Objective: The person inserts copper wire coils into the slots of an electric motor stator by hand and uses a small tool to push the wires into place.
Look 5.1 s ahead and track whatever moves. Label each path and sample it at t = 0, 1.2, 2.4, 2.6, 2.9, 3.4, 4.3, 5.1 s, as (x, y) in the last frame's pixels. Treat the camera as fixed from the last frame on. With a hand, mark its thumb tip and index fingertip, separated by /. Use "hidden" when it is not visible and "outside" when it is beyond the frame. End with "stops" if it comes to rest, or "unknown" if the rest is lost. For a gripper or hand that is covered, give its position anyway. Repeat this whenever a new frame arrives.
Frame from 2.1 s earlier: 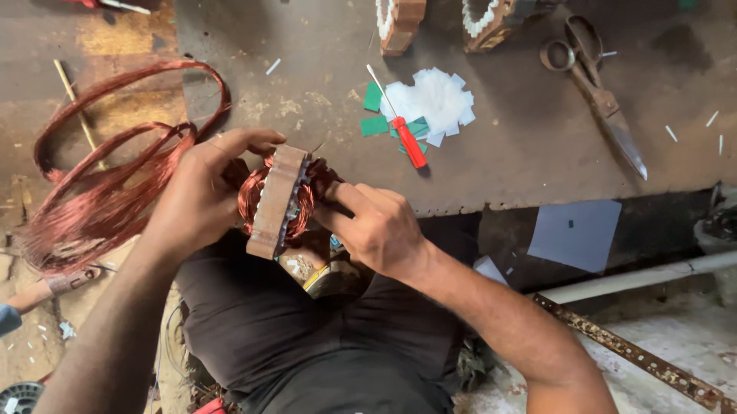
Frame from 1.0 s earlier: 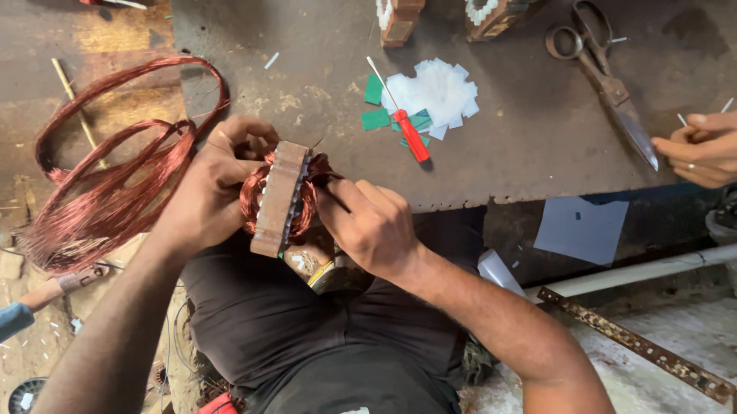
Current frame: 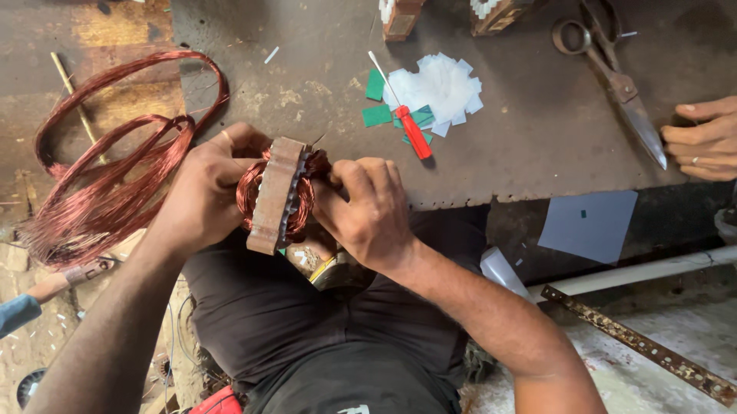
small white insulation paper piece: hidden hidden hidden hidden hidden hidden (371, 272) (332, 210)
left hand: (269, 200)/(284, 179) (255, 193)/(259, 168) (281, 181)/(266, 138) (278, 188)/(296, 137) (284, 195)/(299, 137) (273, 194)/(289, 142) (358, 289)/(351, 249) (131, 250)/(134, 245)
right hand: (313, 201)/(313, 183) (314, 202)/(313, 183) (326, 192)/(324, 179) (337, 207)/(314, 200) (338, 247)/(323, 216) (364, 219)/(355, 201) (385, 281)/(383, 262) (342, 215)/(345, 201)

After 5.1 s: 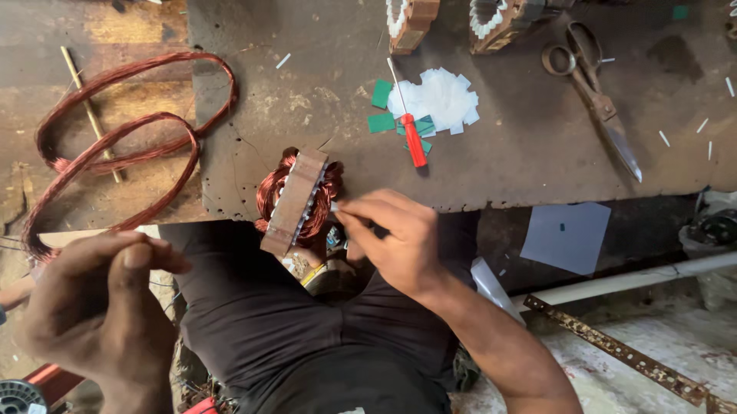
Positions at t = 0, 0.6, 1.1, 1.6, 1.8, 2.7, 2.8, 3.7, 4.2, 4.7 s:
motor stator with copper windings: (295, 201) (289, 202) (293, 199) (287, 204) (285, 199) (286, 190) (285, 191) (279, 200) stops
left hand: (137, 242)/(139, 238) (254, 189)/(239, 159) (275, 183)/(279, 150) (279, 191)/(286, 153) (280, 185)/(288, 154) (276, 186)/(285, 148) (275, 185)/(285, 148) (278, 198)/(267, 124) (252, 190)/(284, 158) (268, 186)/(287, 159)
right hand: (344, 213)/(348, 199) (329, 208)/(324, 195) (331, 208)/(329, 203) (335, 214)/(343, 200) (327, 206)/(336, 203) (336, 208)/(325, 193) (334, 207)/(325, 195) (343, 200)/(346, 183) (314, 183)/(321, 169) (318, 184)/(315, 170)

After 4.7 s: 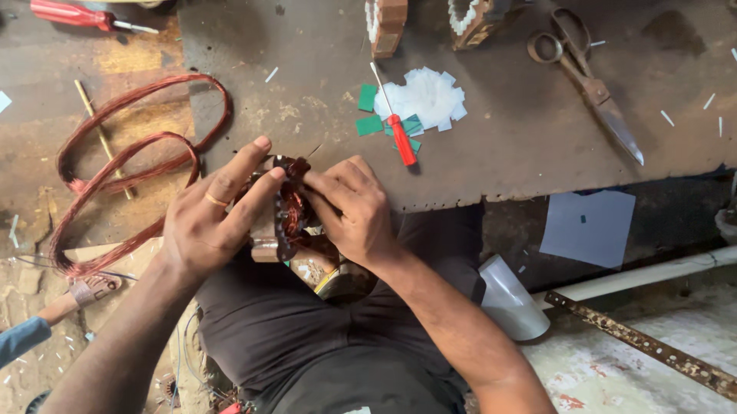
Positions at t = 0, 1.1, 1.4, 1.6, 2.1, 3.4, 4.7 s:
motor stator with copper windings: (271, 212) (278, 211) (277, 212) (275, 212) (287, 215) (291, 205) (284, 201)
left hand: (262, 195)/(276, 169) (247, 199)/(282, 149) (268, 180)/(270, 152) (264, 185)/(270, 154) (272, 211)/(282, 154) (277, 184)/(286, 203) (283, 182)/(278, 199)
right hand: (310, 191)/(305, 178) (301, 187)/(306, 149) (309, 176)/(302, 148) (330, 174)/(330, 150) (297, 226)/(295, 210) (313, 213)/(324, 211) (312, 244)/(317, 234)

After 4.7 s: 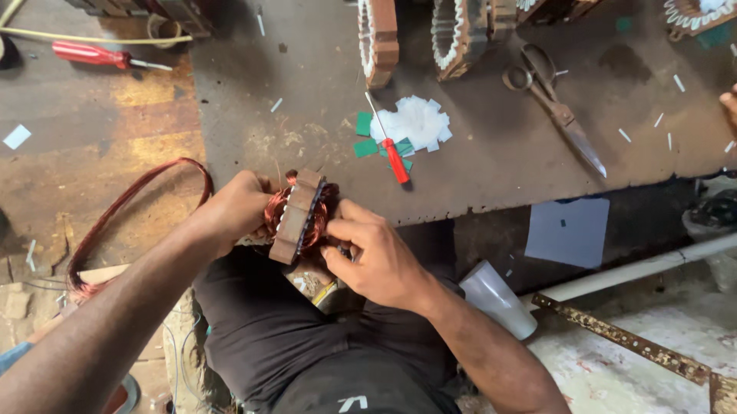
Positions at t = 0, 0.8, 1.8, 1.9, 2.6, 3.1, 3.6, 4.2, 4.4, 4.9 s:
left hand: (294, 199)/(289, 215) (290, 208)/(302, 213) (281, 217)/(299, 195) (279, 218)/(297, 206) (283, 205)/(288, 205) (283, 209)/(301, 196) (280, 208)/(285, 192) (289, 200)/(294, 193) (288, 199)/(292, 193) (295, 197)/(295, 196)
right hand: (326, 251)/(329, 243) (349, 248)/(333, 219) (324, 222)/(329, 211) (326, 222)/(326, 210) (325, 227)/(335, 212) (330, 220)/(329, 203) (330, 222)/(337, 217) (324, 247)/(326, 235) (324, 247)/(326, 236) (328, 239)/(331, 232)

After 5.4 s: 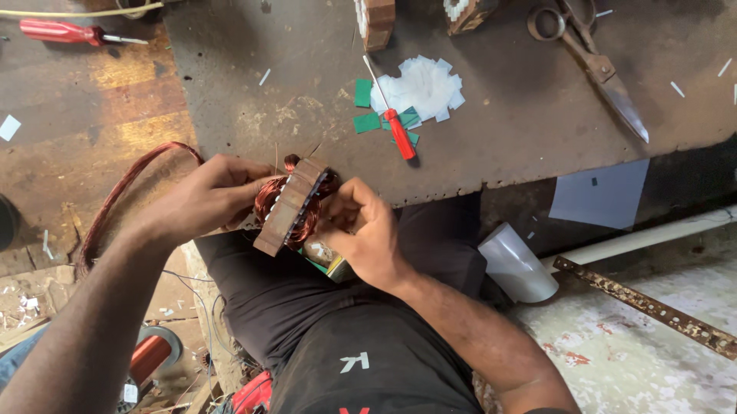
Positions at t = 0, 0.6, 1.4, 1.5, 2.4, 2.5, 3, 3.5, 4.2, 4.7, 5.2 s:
motor stator with copper windings: (291, 207) (293, 206) (284, 203) (283, 201) (282, 201) (283, 202) (281, 201) (281, 203) (284, 206) (281, 209) (271, 221)
left hand: (280, 184)/(294, 196) (281, 204)/(284, 186) (267, 188)/(268, 184) (271, 184)/(271, 175) (280, 179)/(285, 171) (281, 180)/(286, 171) (279, 179)/(284, 171) (279, 178)/(286, 167) (280, 191)/(293, 168) (271, 191)/(288, 168) (181, 197)/(176, 191)
right hand: (313, 227)/(329, 210) (318, 213)/(330, 210) (303, 218)/(312, 202) (307, 215)/(317, 204) (312, 239)/(298, 220) (313, 243)/(303, 223) (310, 237)/(303, 224) (312, 239)/(303, 225) (312, 240)/(311, 231) (418, 178)/(415, 164) (416, 210)/(428, 185)

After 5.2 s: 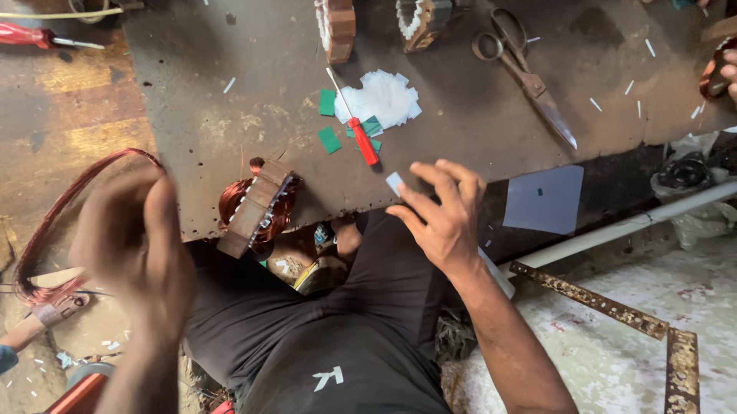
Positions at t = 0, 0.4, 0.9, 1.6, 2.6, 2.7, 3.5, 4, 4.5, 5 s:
small white insulation paper piece: (395, 182) (344, 255) (341, 284) hidden hidden hidden hidden hidden hidden hidden
left hand: (165, 190)/(160, 184) (342, 262)/(341, 239) (333, 288)/(331, 279) (183, 208)/(185, 202) (256, 188)/(264, 182) (255, 184)/(261, 181) (246, 199)/(265, 176) (268, 189)/(267, 176) (249, 189)/(261, 174) (257, 186)/(264, 165)
right hand: (391, 209)/(402, 185) (360, 257)/(359, 247) (346, 291)/(349, 281) (302, 221)/(306, 214) (309, 214)/(296, 208) (304, 207)/(302, 205) (308, 222)/(301, 207) (293, 233)/(293, 225) (300, 233)/(286, 222) (296, 229)/(290, 216)

